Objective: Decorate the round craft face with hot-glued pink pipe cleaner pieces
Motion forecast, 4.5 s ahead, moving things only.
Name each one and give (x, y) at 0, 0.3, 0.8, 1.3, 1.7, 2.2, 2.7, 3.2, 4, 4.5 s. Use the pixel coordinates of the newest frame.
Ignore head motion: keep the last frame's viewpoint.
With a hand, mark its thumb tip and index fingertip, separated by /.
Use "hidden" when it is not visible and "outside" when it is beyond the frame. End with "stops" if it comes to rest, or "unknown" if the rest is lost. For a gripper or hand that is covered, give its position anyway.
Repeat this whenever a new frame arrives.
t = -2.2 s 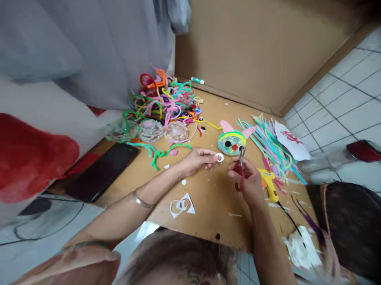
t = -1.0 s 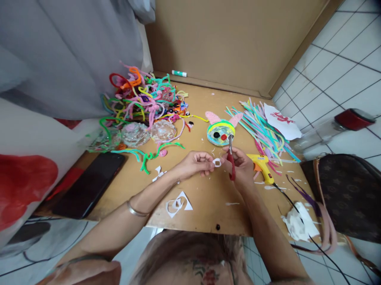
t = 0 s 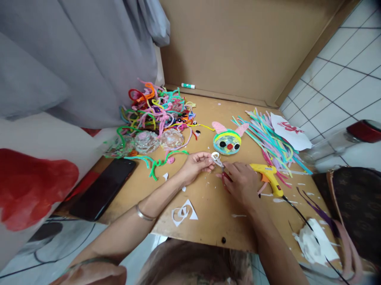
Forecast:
red-handled scissors: (224, 169) (224, 171) (224, 171) (225, 171) (224, 172) (224, 173) (223, 174) (223, 173) (225, 176) (229, 176)
right hand: (221, 170)/(223, 167) (220, 172)/(222, 169) (221, 172)/(223, 171) (221, 173)/(223, 172) (222, 173)/(222, 171) (218, 174)/(221, 170) (217, 174)/(220, 167) (217, 174)/(219, 170) (215, 177)/(219, 181) (219, 181)/(220, 176)

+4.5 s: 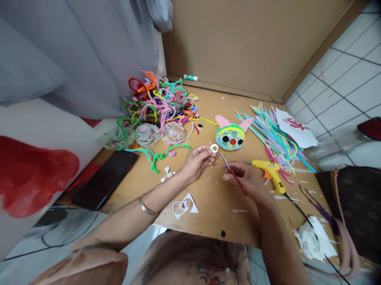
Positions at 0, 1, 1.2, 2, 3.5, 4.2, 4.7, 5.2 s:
red-handled scissors: (231, 171) (239, 164) (240, 164) (227, 165) (227, 167) (223, 167) (216, 173) (221, 175)
small white paper ring: (214, 148) (228, 167) (228, 167) (214, 148) (219, 152) (210, 143) (212, 147) (226, 165)
left hand: (216, 151)/(211, 152) (228, 169)/(224, 169) (229, 170)/(225, 169) (218, 151)/(213, 153) (222, 157)/(218, 159) (212, 147)/(208, 148) (212, 149)/(210, 151) (224, 166)/(222, 166)
right hand: (221, 176)/(222, 171) (227, 167)/(230, 159) (227, 166)/(230, 159) (222, 167)/(224, 163) (223, 169)/(225, 169) (222, 174)/(221, 163) (222, 174)/(217, 170) (229, 161)/(227, 165)

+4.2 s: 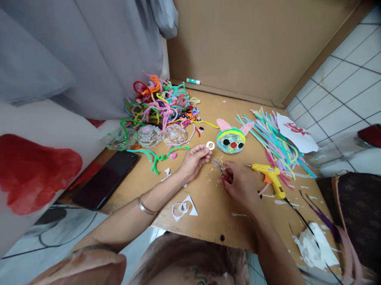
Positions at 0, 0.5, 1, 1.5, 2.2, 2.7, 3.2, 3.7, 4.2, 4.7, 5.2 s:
red-handled scissors: (223, 170) (216, 175) (221, 178) stops
small white paper ring: (210, 146) (213, 150) (226, 168) (223, 161) (224, 161) (226, 153) (227, 140) stops
left hand: (212, 150)/(208, 150) (212, 152)/(210, 154) (224, 169)/(222, 169) (224, 166)/(223, 162) (218, 156)/(218, 160) (227, 154)/(223, 156) (227, 141)/(225, 145) (224, 141)/(222, 146) (224, 144)/(222, 146) stops
right hand: (222, 177)/(221, 166) (222, 177)/(217, 173) (229, 164)/(227, 168) (227, 161)/(224, 162) (227, 159)/(225, 161) (229, 153)/(227, 155) (230, 139)/(230, 143) (230, 138)/(229, 140) (234, 141)/(230, 139) (231, 143)/(229, 146) (232, 143)/(229, 146)

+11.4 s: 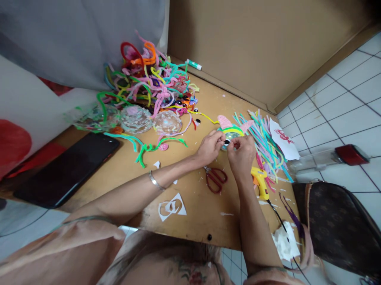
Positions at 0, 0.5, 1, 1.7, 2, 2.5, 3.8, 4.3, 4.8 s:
small white paper ring: (227, 143) (227, 142) (227, 139) (226, 139) (226, 139) (227, 137) (228, 137) (230, 135) (228, 140)
left hand: (222, 143)/(223, 144) (223, 142)/(224, 142) (225, 144)/(226, 140) (225, 143)/(224, 145) (225, 144)/(225, 145) (225, 141)/(224, 144) (226, 140)/(225, 141) (223, 130)/(220, 123) (230, 136)/(225, 129)
right hand: (233, 143)/(230, 145) (234, 144)/(232, 143) (233, 143)/(229, 144) (232, 141)/(229, 141) (232, 140)/(229, 141) (231, 139)/(228, 137) (232, 139)/(229, 137) (260, 140)/(261, 136) (242, 142)/(246, 137)

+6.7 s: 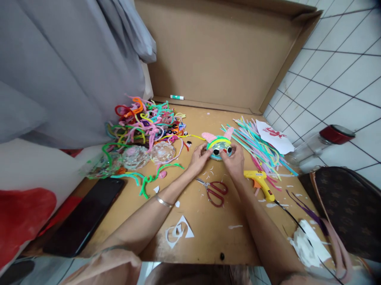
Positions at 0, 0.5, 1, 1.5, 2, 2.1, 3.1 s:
right hand: (221, 150)/(229, 146) (224, 148)/(229, 145) (220, 150)/(227, 145) (228, 146)/(227, 145) (221, 149)/(228, 145) (220, 150)/(228, 145) (234, 144)/(231, 145)

